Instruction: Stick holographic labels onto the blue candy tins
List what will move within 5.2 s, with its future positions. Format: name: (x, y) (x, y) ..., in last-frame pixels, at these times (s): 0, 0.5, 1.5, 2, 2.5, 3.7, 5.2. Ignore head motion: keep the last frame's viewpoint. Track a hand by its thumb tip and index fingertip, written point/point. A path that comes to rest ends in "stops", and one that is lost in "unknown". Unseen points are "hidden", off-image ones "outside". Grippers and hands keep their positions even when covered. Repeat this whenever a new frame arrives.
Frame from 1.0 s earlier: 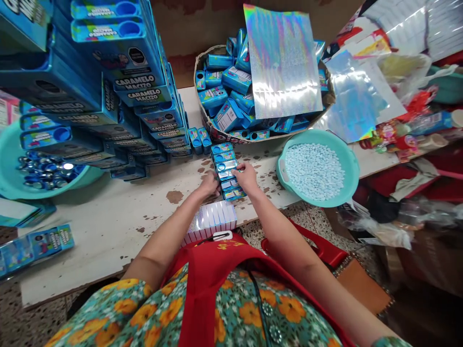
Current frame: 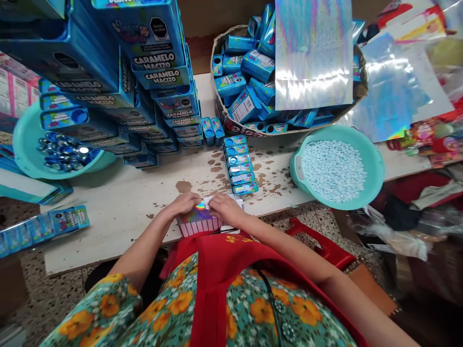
partly used holographic label sheet: (203, 217) (213, 210) (204, 214) stops
small holographic label: (203, 205) (229, 173) hidden hidden hidden hidden hidden
left hand: (201, 201)/(197, 207) (227, 173)/(227, 173) (195, 202)/(193, 207) (196, 201)/(193, 205) (199, 201)/(196, 204) (200, 203)/(196, 204) (200, 191)/(200, 192)
right hand: (213, 213)/(210, 210) (235, 169)/(237, 170) (210, 198)/(205, 192) (206, 210)/(200, 196) (204, 201)/(204, 198) (207, 208)/(199, 201) (208, 197)/(210, 198)

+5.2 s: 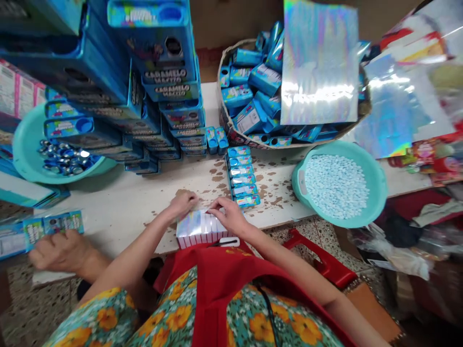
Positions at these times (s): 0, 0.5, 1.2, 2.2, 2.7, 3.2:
partly used holographic label sheet: (203, 227) (216, 220) (216, 220) (203, 224) (212, 220) (212, 220)
small holographic label: (202, 207) (238, 160) (239, 160) (239, 160) (239, 160) hidden
small holographic label: hidden hidden hidden hidden (221, 181) (236, 147)
left hand: (202, 201)/(201, 201) (231, 163)/(231, 161) (239, 173)/(233, 162) (193, 208)/(192, 212) (221, 181)/(220, 187) (229, 151)/(230, 148)
right hand: (210, 209)/(212, 210) (243, 159)/(244, 161) (245, 155)/(252, 153) (202, 220)/(199, 217) (224, 175)/(228, 178) (241, 145)/(243, 151)

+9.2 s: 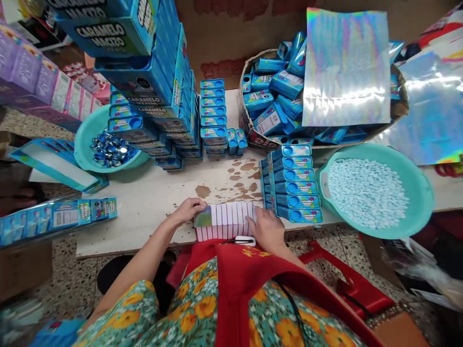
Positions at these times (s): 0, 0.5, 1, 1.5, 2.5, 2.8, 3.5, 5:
partly used holographic label sheet: (225, 219) (228, 217) (221, 220) (237, 213) (232, 222) (224, 223) (229, 219) (229, 220)
small holographic label: hidden hidden (205, 209) (288, 220) hidden hidden hidden hidden
left hand: (206, 207)/(205, 211) (205, 205)/(203, 210) (205, 201)/(206, 202) (286, 221)/(285, 222) (207, 212)/(206, 207) (204, 210)/(204, 206) (201, 203)/(199, 206) (205, 205)/(201, 200)
right hand: (250, 217)/(255, 209) (209, 219)/(205, 206) (212, 212)/(213, 213) (298, 222)/(296, 222) (262, 219)/(260, 213) (218, 204)/(216, 202) (206, 214)/(206, 214) (264, 216)/(263, 208)

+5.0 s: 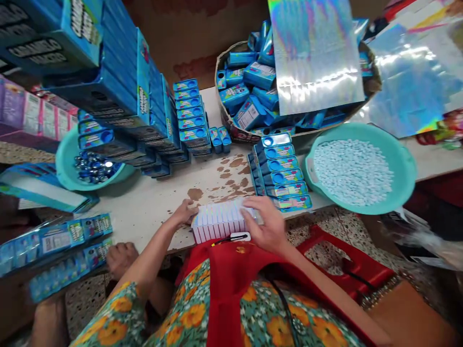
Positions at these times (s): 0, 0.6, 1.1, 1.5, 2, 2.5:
small holographic label: hidden (189, 214) (190, 214) (195, 210) (280, 174) (278, 175)
left hand: (197, 208)/(193, 203) (189, 209)/(187, 208) (189, 208)/(186, 208) (194, 203)/(197, 200) (273, 179)/(273, 174) (267, 178)/(266, 176)
right hand: (248, 212)/(245, 205) (194, 211)/(190, 209) (193, 217)/(191, 215) (199, 211)/(200, 212) (290, 176)/(291, 178) (294, 170)/(300, 166)

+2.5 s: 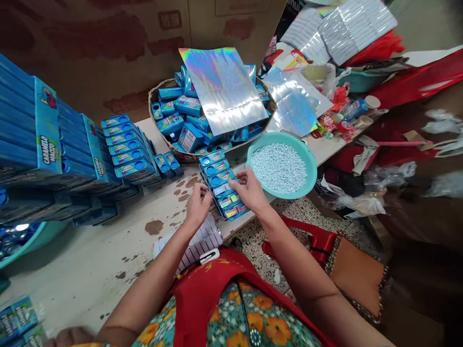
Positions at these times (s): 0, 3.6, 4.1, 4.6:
full holographic label sheet: (224, 88) (235, 77) (360, 200) (338, 235)
left hand: (214, 195)/(213, 193) (229, 112)/(226, 113) (320, 249)/(320, 239) (311, 219)/(281, 190)

